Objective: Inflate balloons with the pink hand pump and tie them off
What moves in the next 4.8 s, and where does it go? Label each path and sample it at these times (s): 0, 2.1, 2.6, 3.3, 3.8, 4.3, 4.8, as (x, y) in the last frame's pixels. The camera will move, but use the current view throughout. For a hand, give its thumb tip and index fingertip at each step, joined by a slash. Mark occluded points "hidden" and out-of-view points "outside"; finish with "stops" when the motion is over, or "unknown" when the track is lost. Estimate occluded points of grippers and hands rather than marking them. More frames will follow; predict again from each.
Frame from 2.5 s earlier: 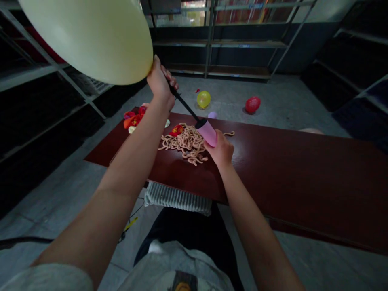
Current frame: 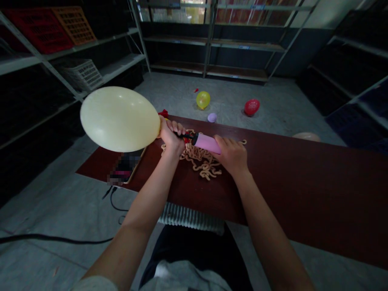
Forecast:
pale yellow balloon: (120, 119) hidden (105, 130) (122, 121) (116, 126) (102, 130) (119, 115)
pink hand pump: (207, 143) (222, 144) (228, 146) (206, 147) (217, 145) (228, 144) (210, 148)
right hand: (210, 150)/(215, 138) (230, 148)/(232, 139) (229, 150)/(236, 144) (207, 153)/(216, 145) (221, 150)/(225, 142) (234, 149)/(237, 140) (212, 154)/(218, 146)

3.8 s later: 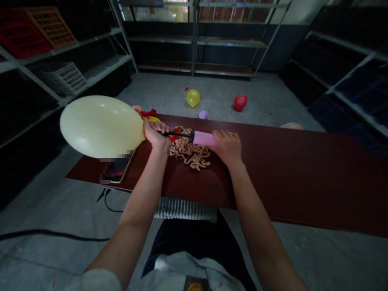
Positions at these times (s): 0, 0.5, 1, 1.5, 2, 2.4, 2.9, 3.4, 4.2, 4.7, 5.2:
pale yellow balloon: (102, 127) (87, 131) (104, 115) (113, 120) (90, 131) (89, 130) (106, 110) (102, 127) (90, 131) (106, 99) (112, 100)
pink hand pump: (204, 139) (214, 137) (197, 142) (197, 141) (213, 138) (214, 139) (197, 143) (200, 139) (215, 139) (196, 145) (195, 142)
left hand: (147, 117)/(153, 130) (134, 117)/(142, 131) (152, 114)/(164, 133) (158, 118)/(163, 132) (140, 118)/(148, 131) (136, 118)/(145, 131) (155, 111)/(166, 132) (148, 115)/(156, 131) (136, 117)/(144, 131) (156, 110)/(165, 132) (156, 110)/(158, 130)
right hand: (210, 143)/(213, 135) (221, 141)/(223, 133) (201, 148)/(206, 140) (201, 145)/(206, 138) (221, 140)/(223, 133) (217, 142)/(222, 137) (199, 150)/(206, 140) (206, 143)/(209, 137) (221, 143)/(224, 138) (196, 153)/(205, 146) (196, 149)/(204, 141)

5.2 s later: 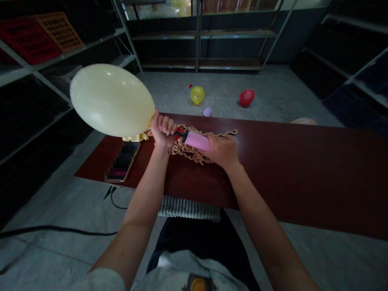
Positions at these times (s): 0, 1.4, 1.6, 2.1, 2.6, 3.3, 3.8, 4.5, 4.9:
pale yellow balloon: (113, 100) (111, 101) (110, 112) (97, 123) (99, 124) (112, 112) (165, 65) outside outside
pink hand pump: (197, 141) (199, 141) (199, 139) (214, 137) (214, 141) (201, 141) (209, 134) (228, 135) (226, 137)
left hand: (157, 109)/(159, 129) (158, 109)/(166, 130) (154, 111)/(164, 131) (143, 116)/(149, 131) (145, 117)/(150, 133) (166, 107)/(171, 129) unknown
right hand: (199, 147)/(207, 139) (203, 147)/(209, 138) (203, 143)/(209, 137) (220, 140)/(224, 135) (217, 146)/(223, 140) (204, 147)/(209, 138) (206, 144)/(211, 138) (213, 137)/(215, 136) (213, 137)/(216, 131)

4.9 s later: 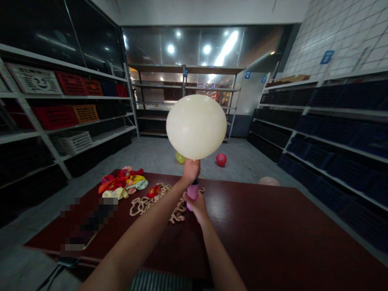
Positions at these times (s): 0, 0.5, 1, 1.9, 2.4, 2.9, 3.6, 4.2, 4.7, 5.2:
pale yellow balloon: (196, 127) (179, 121) (163, 81) (187, 118) (178, 105) (165, 86) (179, 119) (161, 93) (108, 116) (137, 166)
left hand: (199, 156)/(198, 167) (193, 151)/(192, 162) (192, 126)/(187, 141) (194, 153)/(193, 163) unknown

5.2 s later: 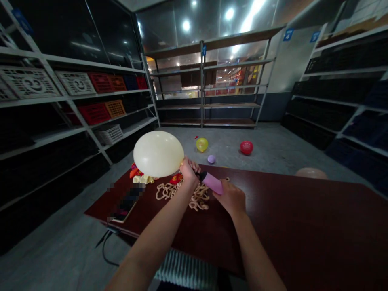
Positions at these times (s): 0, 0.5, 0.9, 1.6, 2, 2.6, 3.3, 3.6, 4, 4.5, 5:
pale yellow balloon: (159, 154) (138, 150) (98, 139) (157, 144) (147, 150) (108, 146) (156, 126) (150, 145) (131, 148) (93, 146) (108, 122)
pink hand pump: (212, 182) (209, 184) (207, 184) (212, 181) (209, 181) (205, 185) (212, 180) (210, 180) (205, 182) (203, 185) (209, 181)
left hand: (189, 154)/(189, 165) (173, 154)/(174, 165) (149, 142)/(150, 155) (191, 149)/(193, 163) (185, 151)/(186, 165) (152, 149)/(153, 161) (191, 146)/(192, 162) (189, 148)/(191, 162) (170, 149)/(175, 165) (144, 144)/(149, 159) (168, 133)/(174, 150)
right hand: (217, 189)/(221, 186) (212, 189)/(218, 186) (211, 188)/(216, 184) (213, 188)/(219, 185) (211, 187)/(217, 185) (209, 190)/(214, 186) (210, 188)/(217, 185) (210, 187)/(216, 183) (211, 187)/(214, 181) (210, 189)/(214, 185) (210, 187)/(217, 184)

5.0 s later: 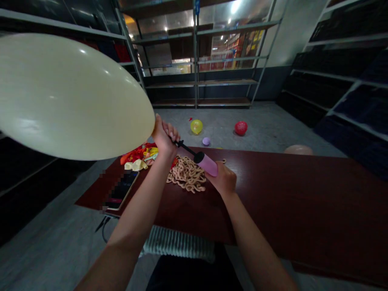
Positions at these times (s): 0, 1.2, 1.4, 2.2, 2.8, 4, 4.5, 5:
pale yellow balloon: (70, 97) (85, 137) (53, 132) (135, 129) (98, 139) (144, 128) (120, 142) (62, 144)
pink hand pump: (207, 164) (200, 169) (200, 170) (210, 163) (198, 169) (206, 163) (200, 166) (197, 169)
left hand: (157, 112)/(166, 133) (142, 134)/(150, 151) (126, 127)/(136, 146) (182, 132)/(189, 146) (146, 140)/(155, 154) (181, 131)/(185, 146) (163, 138)/(168, 153) (127, 135)/(135, 149)
right hand: (207, 170)/(214, 166) (207, 172)/(210, 166) (207, 172)/(210, 166) (210, 167)/(218, 163) (205, 171)/(209, 165) (207, 169)/(214, 166) (205, 171)/(209, 167) (202, 174)/(206, 167)

